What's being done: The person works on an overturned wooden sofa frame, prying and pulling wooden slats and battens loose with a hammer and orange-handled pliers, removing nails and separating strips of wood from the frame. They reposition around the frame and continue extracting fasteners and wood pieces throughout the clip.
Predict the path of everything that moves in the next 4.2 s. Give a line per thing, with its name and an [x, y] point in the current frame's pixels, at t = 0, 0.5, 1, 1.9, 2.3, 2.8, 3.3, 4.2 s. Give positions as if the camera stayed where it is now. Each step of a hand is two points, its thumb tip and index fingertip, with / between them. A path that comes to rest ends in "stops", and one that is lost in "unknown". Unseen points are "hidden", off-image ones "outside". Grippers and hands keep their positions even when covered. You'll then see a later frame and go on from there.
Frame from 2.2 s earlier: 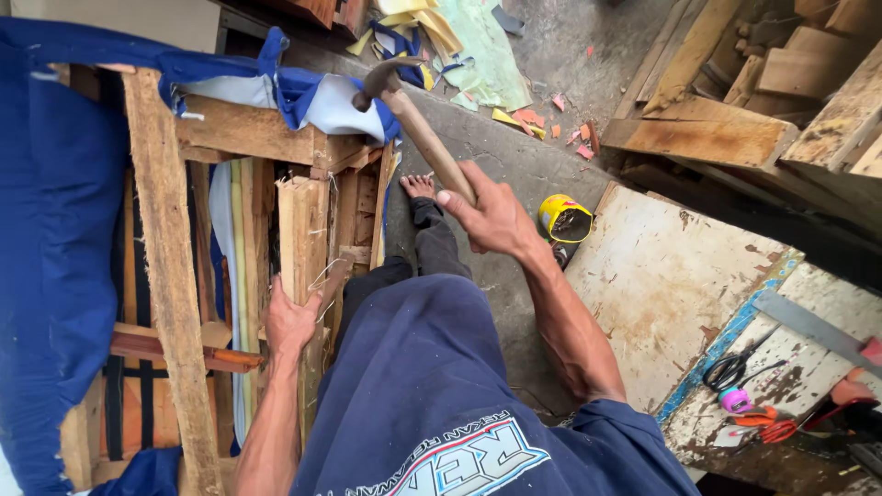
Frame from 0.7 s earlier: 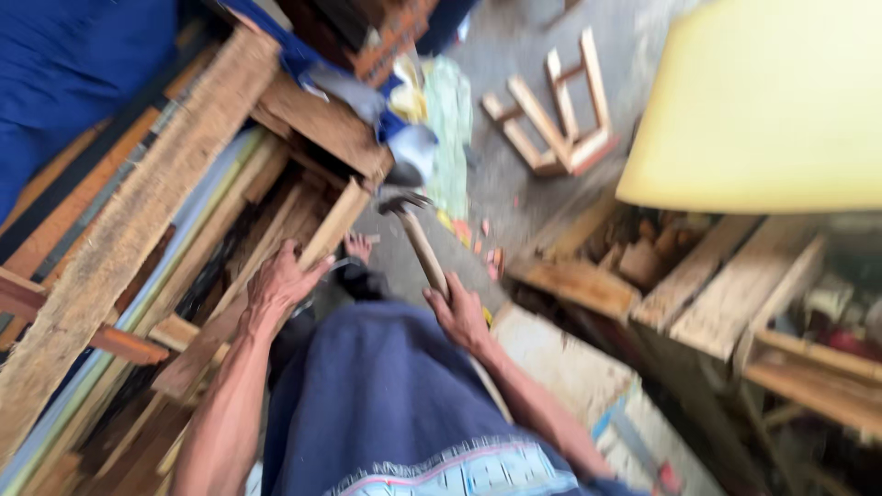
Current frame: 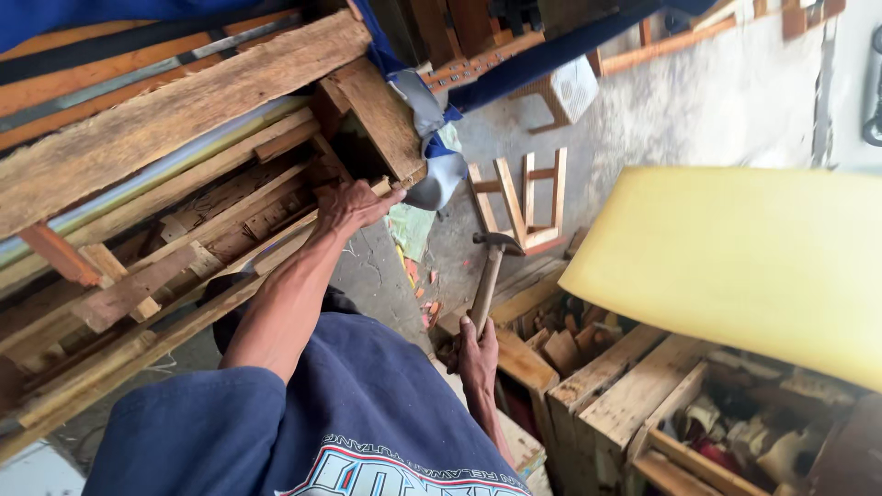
claw hammer with wooden handle: [487, 285] [442, 251] [425, 371] [406, 370] [399, 367] [370, 400] [356, 355] [418, 351]
wooden sofa frame with blue fabric: [186, 152] [186, 152] [186, 152] [112, 238] [129, 237] [118, 238] [80, 219] [81, 188]
left hand: [407, 194]/[367, 194] [392, 276]/[400, 252] outside [256, 329]/[251, 316] [255, 339]/[251, 319] [248, 342]/[246, 322] [235, 320]/[225, 311] [208, 295]/[181, 275]
right hand: [465, 319]/[464, 321] [432, 285]/[441, 289] [414, 380]/[426, 384] [394, 395]/[406, 405] [388, 401]/[400, 412] [365, 430]/[374, 439] [358, 380]/[364, 390] [400, 356]/[401, 365]

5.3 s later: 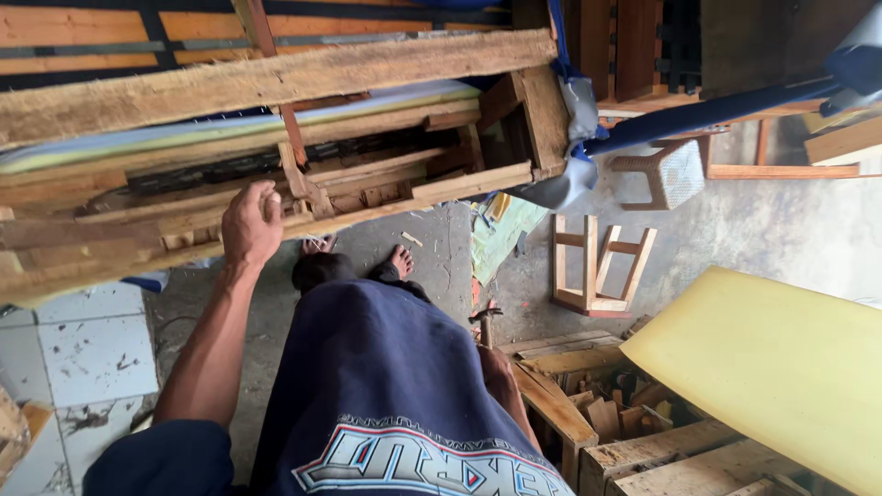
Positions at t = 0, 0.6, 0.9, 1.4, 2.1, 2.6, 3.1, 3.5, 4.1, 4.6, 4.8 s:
claw hammer with wooden handle: [487, 328] [419, 267] [379, 242] [368, 243] [382, 223] [397, 235] [425, 229] [412, 236] [376, 239] [379, 201] [348, 187]
left hand: [279, 193]/[271, 180] [311, 178]/[312, 181] [322, 177]/[314, 178] [324, 176]/[315, 178] [322, 177]/[316, 178] [304, 171]/[317, 174] [304, 169]/[320, 168] [307, 168]/[316, 169] [306, 172]/[314, 172] [301, 180]/[308, 179] [275, 199]/[283, 200]
right hand: [467, 348]/[468, 347] [427, 300]/[424, 306] [388, 250]/[390, 263] [378, 251]/[367, 257] [385, 243]/[374, 244] [390, 256]/[378, 256] [404, 249]/[395, 254] [394, 250]/[383, 270] [380, 253]/[370, 263] [386, 242]/[397, 234] [364, 223]/[380, 206]

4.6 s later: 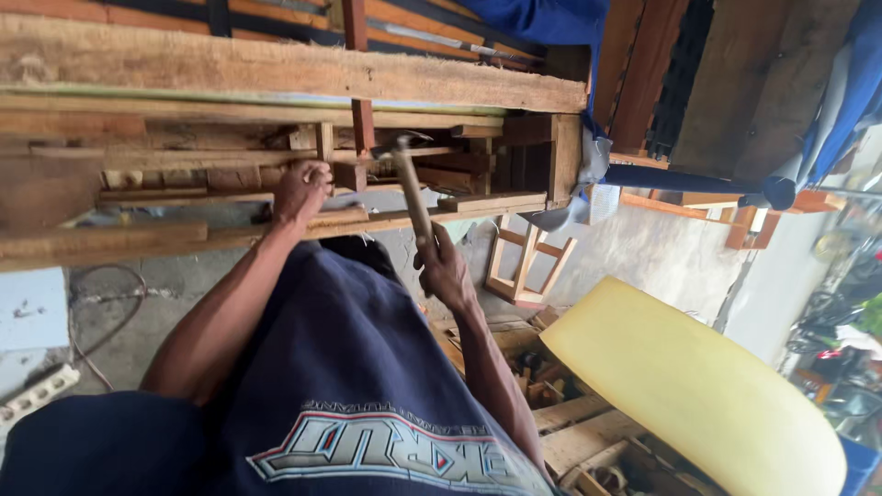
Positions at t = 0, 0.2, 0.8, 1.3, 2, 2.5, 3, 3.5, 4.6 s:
claw hammer with wooden handle: [415, 200] [395, 184] [320, 161] [270, 169] [261, 168] [267, 163] [261, 162] [252, 166] [242, 445]
left hand: [329, 157]/[334, 157] [299, 172]/[305, 174] [322, 156]/[307, 149] [301, 129]/[294, 130] [299, 140]/[290, 140] [306, 142]/[308, 151] [307, 138]/[294, 135] [298, 136]/[286, 130] [240, 452]/[225, 451]
right hand: [420, 241]/[421, 232] [410, 224]/[418, 206] [325, 155]/[319, 158] [212, 197]/[218, 184] [179, 190]/[208, 182] [193, 188]/[208, 190] [193, 182]/[217, 180] [151, 188]/[178, 192] [120, 367]/[92, 366]

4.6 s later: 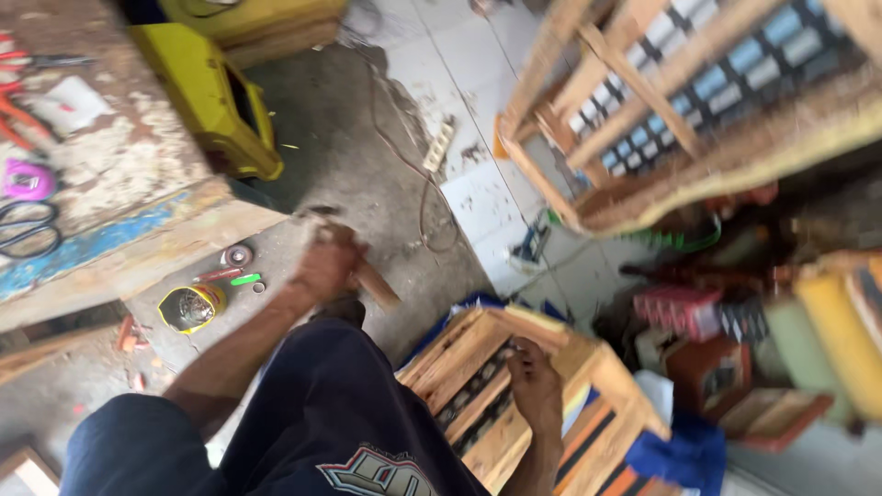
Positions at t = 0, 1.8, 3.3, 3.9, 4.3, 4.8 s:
orange-handled pliers: [21, 121] [509, 226] outside outside outside [489, 484]
left hand: [355, 258]/[364, 250] [407, 254]/[421, 238] [405, 414]/[399, 410] [394, 371]/[389, 369] [394, 379]/[391, 378] [387, 368]/[380, 370]
right hand: [511, 358]/[517, 343] [445, 331]/[465, 317] outside outside outside outside

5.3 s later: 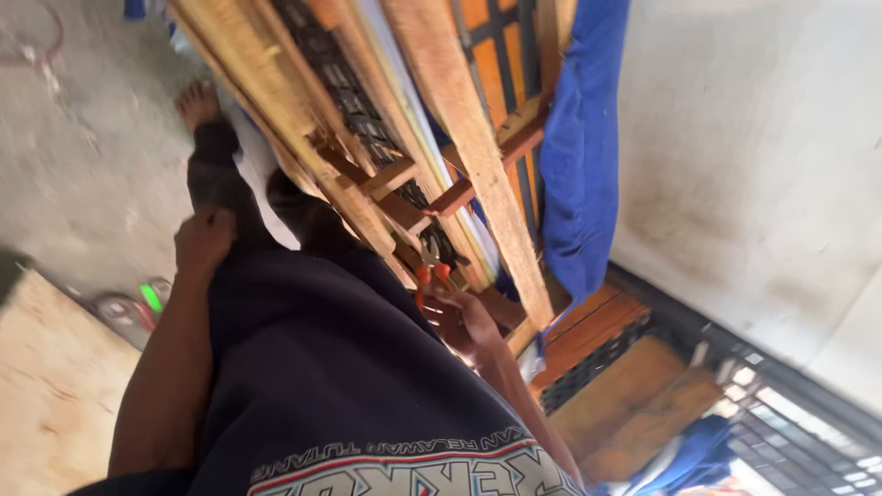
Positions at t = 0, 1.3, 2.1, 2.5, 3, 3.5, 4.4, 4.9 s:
orange-handled pliers: [430, 276] [406, 263] [414, 256] [416, 255] [390, 265] [364, 259] [391, 250] [391, 283]
left hand: [227, 206]/[227, 213] [195, 223]/[199, 224] [212, 218]/[210, 223] [221, 204]/[217, 209] [207, 178]/[208, 180] [217, 184]/[208, 182] [199, 157]/[203, 162] [147, 147]/[154, 154]
right hand: [438, 290]/[427, 280] [412, 274]/[397, 264] [414, 265]/[402, 270] [405, 269]/[405, 274] [381, 269]/[369, 275] [355, 269]/[345, 267] [399, 254]/[388, 267] [405, 263]/[388, 270]

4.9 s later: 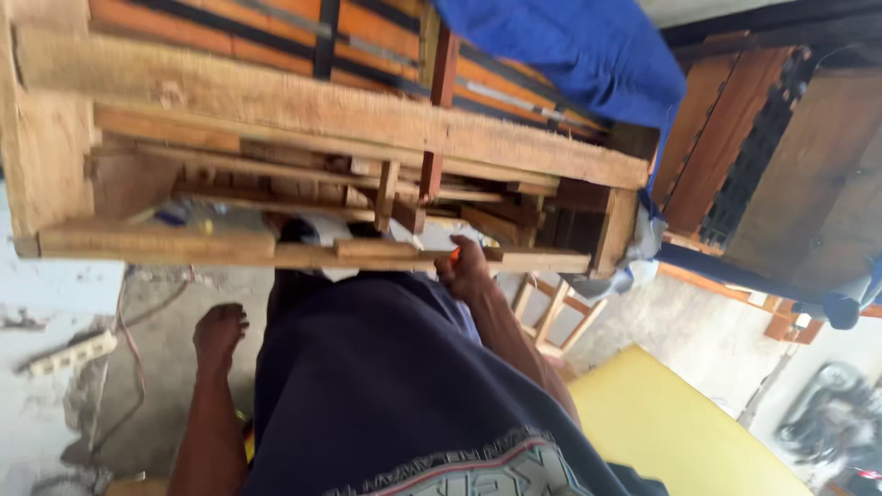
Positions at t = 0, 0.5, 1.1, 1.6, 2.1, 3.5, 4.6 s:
claw hammer with wooden handle: hidden hidden hidden hidden hidden outside [451, 357]
orange-handled pliers: [453, 256] [460, 250] [461, 254] [459, 240] [427, 250] [337, 279] [361, 229]
left hand: [238, 299]/[247, 296] [228, 278]/[235, 277] [228, 289]/[236, 289] [227, 289]/[233, 289] [278, 271]/[276, 262] [343, 286]/[346, 284] [378, 225]/[372, 232]
right hand: [453, 232]/[443, 248] [453, 231]/[447, 258] [464, 226]/[452, 253] [466, 237]/[458, 259] [431, 232]/[420, 232] outside [441, 359]/[443, 350]

